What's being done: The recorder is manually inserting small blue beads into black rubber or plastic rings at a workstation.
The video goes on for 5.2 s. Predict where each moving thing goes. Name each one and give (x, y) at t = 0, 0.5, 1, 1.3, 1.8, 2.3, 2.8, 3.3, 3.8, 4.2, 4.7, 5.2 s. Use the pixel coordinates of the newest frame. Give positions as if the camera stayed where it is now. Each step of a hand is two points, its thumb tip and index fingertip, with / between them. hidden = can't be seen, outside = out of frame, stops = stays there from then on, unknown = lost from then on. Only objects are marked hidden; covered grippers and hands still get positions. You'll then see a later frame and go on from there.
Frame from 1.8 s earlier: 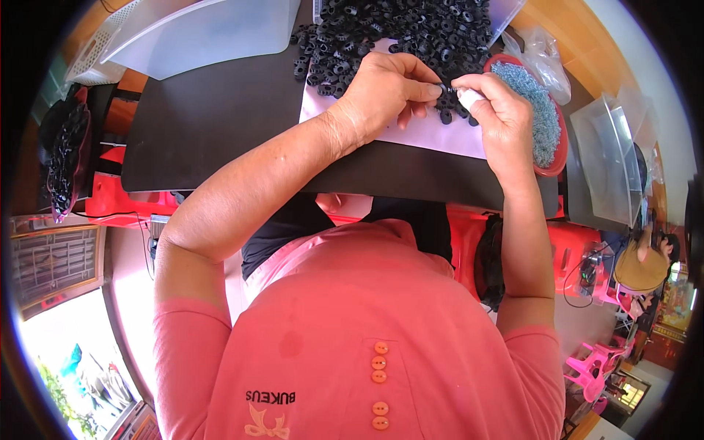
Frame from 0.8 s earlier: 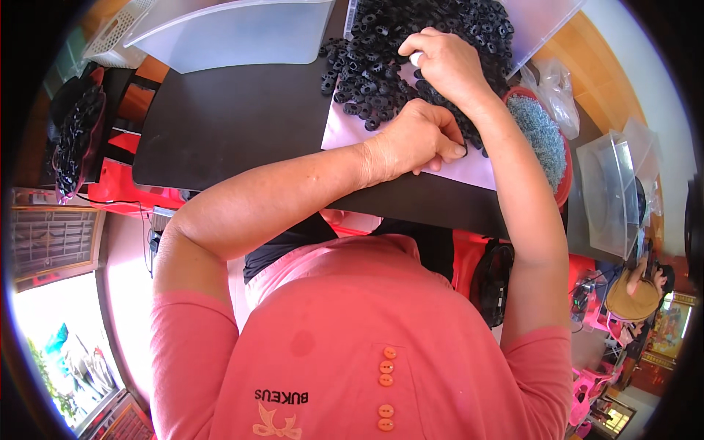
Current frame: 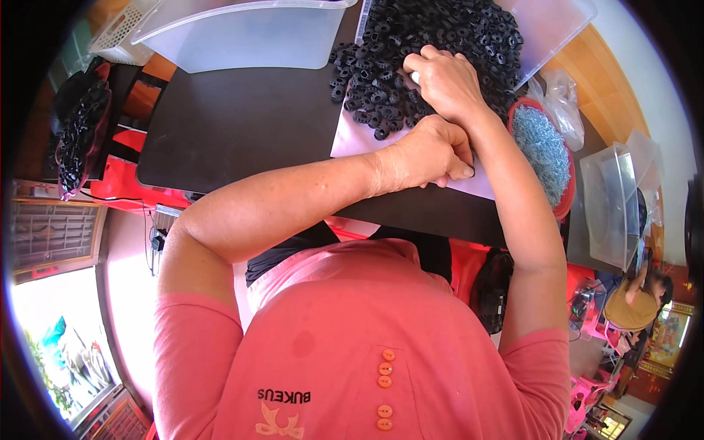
black plastic ring: (471, 172) (425, 74) (401, 75) (412, 76) (431, 75) (450, 76) (432, 81) stops
left hand: (468, 175)/(465, 170) (423, 62)/(426, 65) (394, 36)/(412, 48) (399, 26)/(428, 47) (418, 27)/(451, 57) (415, 37)/(443, 64) (432, 90)/(435, 77) (431, 82)/(438, 75) (431, 70)/(428, 61) stops
right hand: (420, 76)/(414, 71) (435, 83)/(433, 78) (449, 74)/(447, 65) (429, 85)/(427, 72) (440, 89)/(439, 74) (449, 84)/(449, 69) (440, 91)/(438, 82) (438, 92)/(437, 79) (435, 89)/(439, 78) (433, 90)/(433, 79) (436, 90)/(433, 79) (438, 93)/(433, 80)

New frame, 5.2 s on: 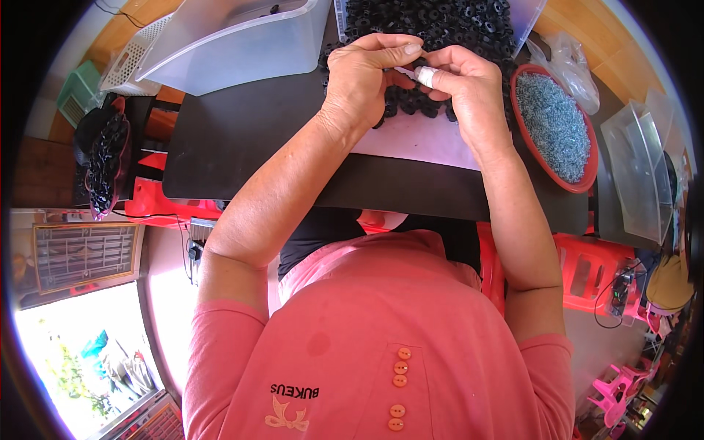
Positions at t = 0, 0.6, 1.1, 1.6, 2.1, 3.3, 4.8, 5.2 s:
black plastic ring: (420, 60) (421, 64) (433, 55) (430, 50) (445, 62) (482, 188) (480, 190) (465, 135)
left hand: (411, 47)/(414, 43) (415, 51)/(417, 48) (426, 55)/(424, 45) (425, 51)/(429, 54) (436, 57)/(436, 60) (477, 200)/(476, 195) (473, 200)/(473, 195) (473, 134)/(474, 130)
right hand: (426, 73)/(419, 61) (421, 76)/(418, 67) (434, 66)/(431, 57) (428, 68)/(431, 63) (440, 71)/(441, 67) (426, 62)/(410, 57) (413, 80)/(408, 79) (447, 53)/(431, 41)

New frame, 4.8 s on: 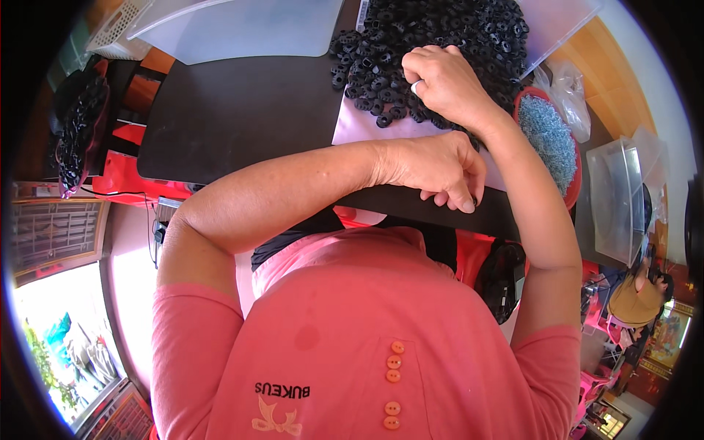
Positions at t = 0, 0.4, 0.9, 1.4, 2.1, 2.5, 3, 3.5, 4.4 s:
black plastic ring: (475, 202) (469, 147) (456, 82) (457, 89) (453, 83) (454, 85) (455, 91) (451, 81) (446, 85)
small black plastic piece: hidden (450, 48) (465, 83) (459, 85) (455, 79) (457, 81) (457, 87) hidden hidden
left hand: (469, 211)/(468, 205) (479, 148)/(479, 144) (452, 83)/(450, 82) (455, 94)/(451, 92) (451, 88)/(448, 87) (451, 88)/(450, 84) (451, 98)/(449, 91) (445, 86)/(443, 80) (441, 89)/(439, 82)
right hand: (422, 82)/(417, 80) (466, 64)/(453, 50) (480, 87)/(466, 74) (471, 91)/(461, 81) (465, 84)/(460, 73) (470, 86)/(464, 73) (472, 92)/(462, 75) (463, 85)/(457, 69) (462, 86)/(451, 72)

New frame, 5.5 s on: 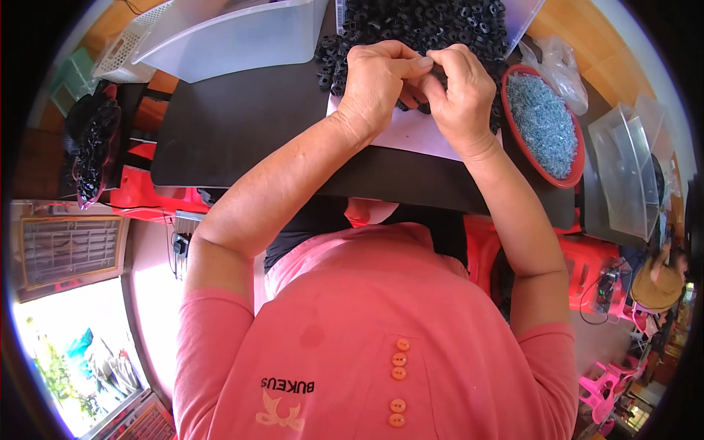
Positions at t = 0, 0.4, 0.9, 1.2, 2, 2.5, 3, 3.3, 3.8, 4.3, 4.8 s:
black plastic ring: hidden hidden (402, 48) (409, 45) (422, 73) (438, 79) (430, 67) (438, 74) (429, 63) (391, 26) (392, 32)
small blue bead: hidden hidden hidden hidden hidden (553, 114) (444, 68) (441, 70) (430, 62) (390, 24) (391, 30)
left hand: (428, 61)/(427, 68) outside (400, 40)/(401, 36) (402, 37)/(403, 45) (416, 78)/(418, 64) (429, 78)/(434, 76) (420, 59)/(433, 62) (428, 70)/(437, 71) (415, 60)/(426, 57) (389, 29)/(393, 25) (389, 34)/(392, 33)
right hand: (423, 70)/(429, 50) (445, 73)/(437, 68) (424, 68)/(414, 63) (434, 54)/(430, 45) (553, 131)/(548, 120) (554, 121)/(555, 114) (455, 72)/(460, 68) (450, 69)/(452, 68) (444, 72)/(444, 65) (418, 70)/(410, 67) (418, 62)/(415, 56)

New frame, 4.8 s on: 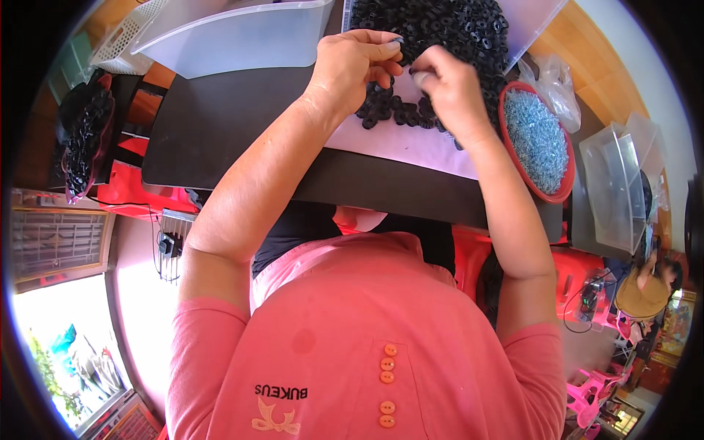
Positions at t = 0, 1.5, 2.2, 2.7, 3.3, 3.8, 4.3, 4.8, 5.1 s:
black plastic ring: (397, 42) (421, 69) (423, 72) (425, 75) (415, 71) (422, 73) (418, 69) (422, 67) (424, 65)
small black plastic piece: (412, 71) (425, 66) (427, 69) (428, 73) (427, 72) (425, 72) (427, 69) stops
left hand: (394, 43)/(397, 42) (413, 68)/(413, 67) (420, 76)/(419, 74) (422, 78)/(419, 76) (416, 74)/(411, 73) (420, 76)/(416, 74) (418, 64)/(416, 66) (420, 75)/(414, 65) (421, 69)/(420, 70)
right hand: (419, 74)/(417, 67) (437, 70)/(426, 55) (438, 74)/(426, 58) (436, 74)/(434, 66) (434, 73)/(425, 66) (434, 71)/(433, 64) (433, 64)/(426, 57) (431, 67)/(424, 57) (443, 60)/(441, 42)

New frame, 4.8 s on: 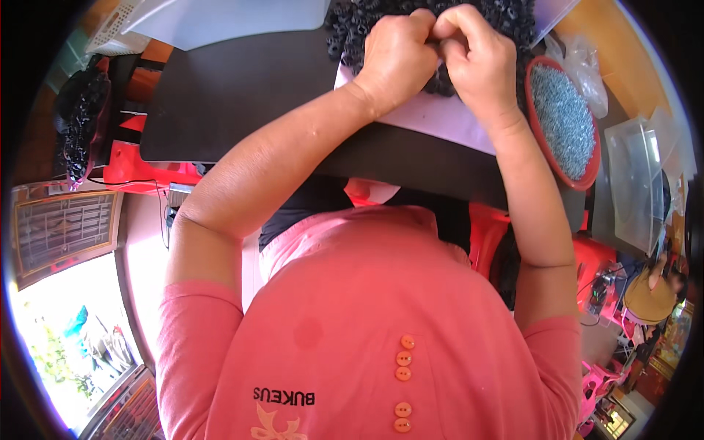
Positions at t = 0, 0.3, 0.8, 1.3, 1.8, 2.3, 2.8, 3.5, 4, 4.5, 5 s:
black plastic ring: (441, 32) (444, 31) (441, 29) (444, 31) (444, 36) (444, 41) (441, 32) (437, 20) (447, 23) (451, 30) (455, 27)
left hand: (439, 41)/(433, 30) (441, 35)/(439, 36) (438, 32)/(437, 34) (441, 35)/(438, 36) (440, 39)/(438, 38) (438, 45)/(437, 43) (430, 45)/(428, 40) (426, 18)/(426, 20) (437, 21)/(438, 30) (444, 28)/(444, 39) (448, 22)/(449, 38)
right hand: (452, 33)/(444, 22) (465, 27)/(462, 8) (460, 26)/(453, 10) (461, 32)/(446, 22) (459, 36)/(445, 28) (458, 42)/(445, 26) (451, 43)/(434, 28) (434, 37)/(447, 14) (442, 40)/(453, 18) (443, 47)/(456, 33) (453, 46)/(465, 34)

